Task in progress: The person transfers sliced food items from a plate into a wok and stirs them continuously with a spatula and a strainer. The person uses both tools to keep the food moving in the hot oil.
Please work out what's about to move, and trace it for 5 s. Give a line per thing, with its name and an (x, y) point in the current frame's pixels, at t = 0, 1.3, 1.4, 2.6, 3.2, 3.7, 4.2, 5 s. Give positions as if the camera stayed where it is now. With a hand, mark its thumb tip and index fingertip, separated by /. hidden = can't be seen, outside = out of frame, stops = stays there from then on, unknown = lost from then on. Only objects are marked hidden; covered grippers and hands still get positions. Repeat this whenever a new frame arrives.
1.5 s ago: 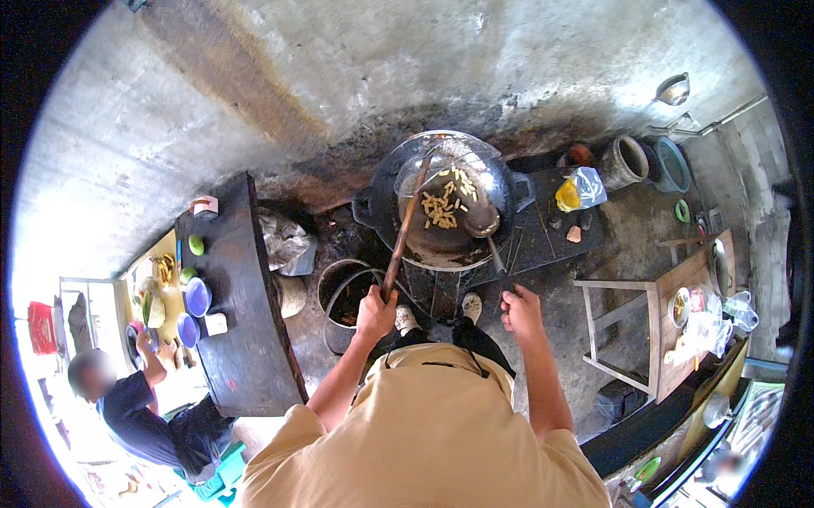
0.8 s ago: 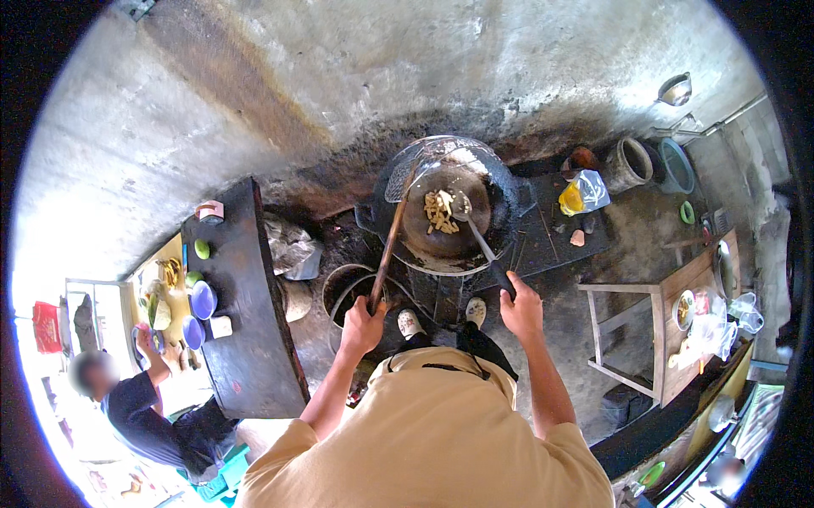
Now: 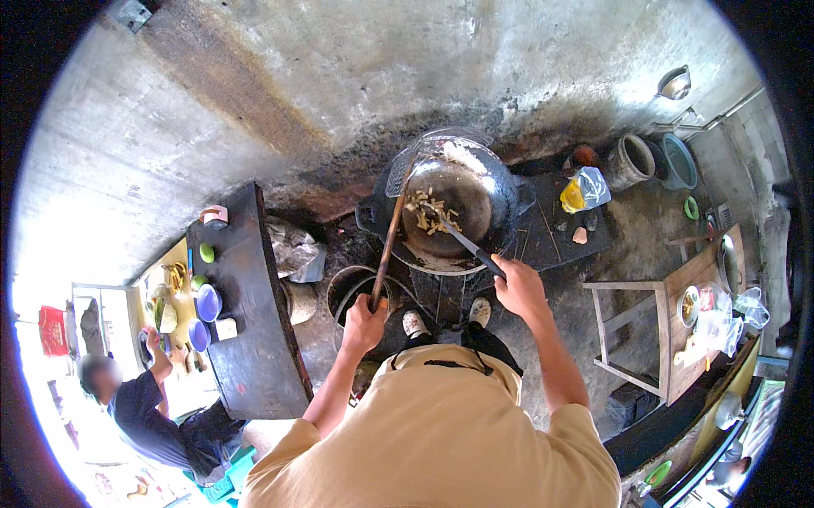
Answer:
wire strainer with wooden handle: (401, 198) (388, 198) (391, 198) (392, 201) (390, 206) (384, 206) (388, 208) (396, 204)
metal spatula with black handle: (467, 243) (456, 236) (444, 237) (432, 244) (438, 245) (430, 254) (445, 265) (443, 259)
batch of sliced food strips: (432, 212) (436, 229) (436, 228) (443, 204) (449, 209) (447, 211) (446, 211) (456, 211)
right hand: (499, 278)/(497, 256) (463, 285)/(467, 296) (451, 286)/(455, 297) (443, 295)/(456, 289) (456, 305)/(467, 284) (457, 316)/(461, 285) (476, 335)/(478, 298) (481, 320)/(477, 288)

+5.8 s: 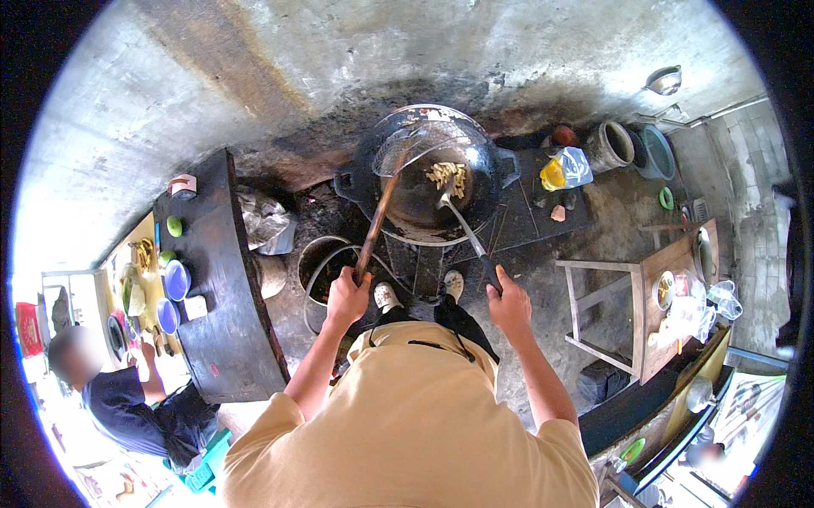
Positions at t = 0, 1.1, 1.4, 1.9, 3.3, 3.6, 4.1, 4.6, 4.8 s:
wire strainer with wooden handle: (393, 179) (398, 188) (379, 187) (380, 181) (404, 191) (384, 169) (387, 176) stops
metal spatula with black handle: (467, 230) (464, 213) (438, 226) (426, 230) (447, 226) (414, 237) (450, 193) (448, 227) (455, 205)
batch of sliced food strips: (448, 178) (431, 175) (402, 191) (406, 188) (441, 181) (438, 183) (440, 179) (442, 194) (440, 191)
right hand: (492, 290)/(499, 267) (478, 254)/(473, 261) (462, 275)/(463, 285) (452, 288)/(459, 285) (457, 278)/(468, 253) (428, 288)/(439, 264) (450, 242)/(466, 218) (461, 292)/(469, 257) (468, 269)/(472, 235)

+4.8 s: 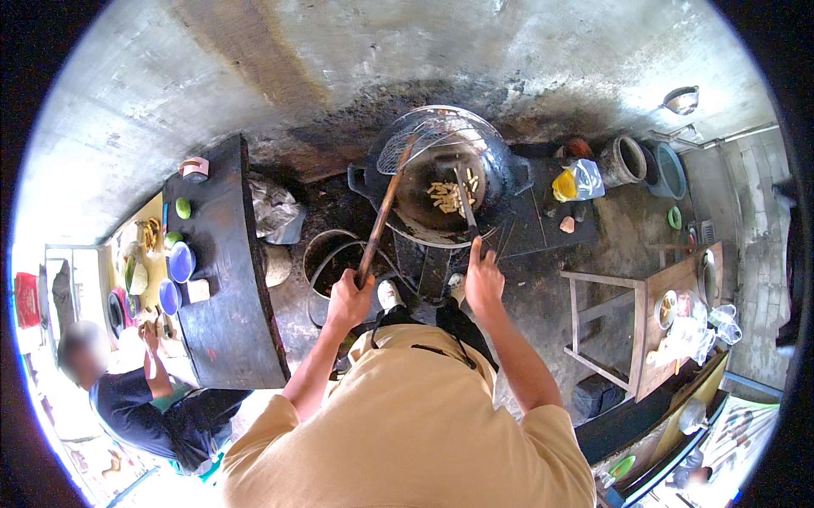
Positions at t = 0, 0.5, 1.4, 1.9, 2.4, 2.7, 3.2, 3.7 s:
wire strainer with wooden handle: (397, 178) (398, 179) (400, 186) (392, 184) (393, 184) (409, 192) (401, 170) (391, 167)
metal spatula with black handle: (467, 208) (475, 232) (496, 221) (452, 228) (450, 263) (449, 226) (427, 216) (437, 196)
batch of sliced food strips: (453, 193) (458, 191) (447, 179) (425, 184) (425, 186) (441, 178) (446, 177) (459, 171)
left hand: (372, 278)/(357, 280) (369, 278)/(354, 279) (382, 285)/(367, 285) (375, 281)/(362, 283) (364, 284)/(349, 285) (376, 280)/(362, 281) (365, 267)/(352, 272) (358, 267)/(345, 270)
right hand: (475, 273)/(482, 239) (503, 304)/(504, 270) (494, 275)/(507, 259) (469, 278)/(468, 267) (458, 323)/(466, 300) (450, 286)/(464, 264) (415, 271)/(435, 250) (426, 233)/(439, 229)

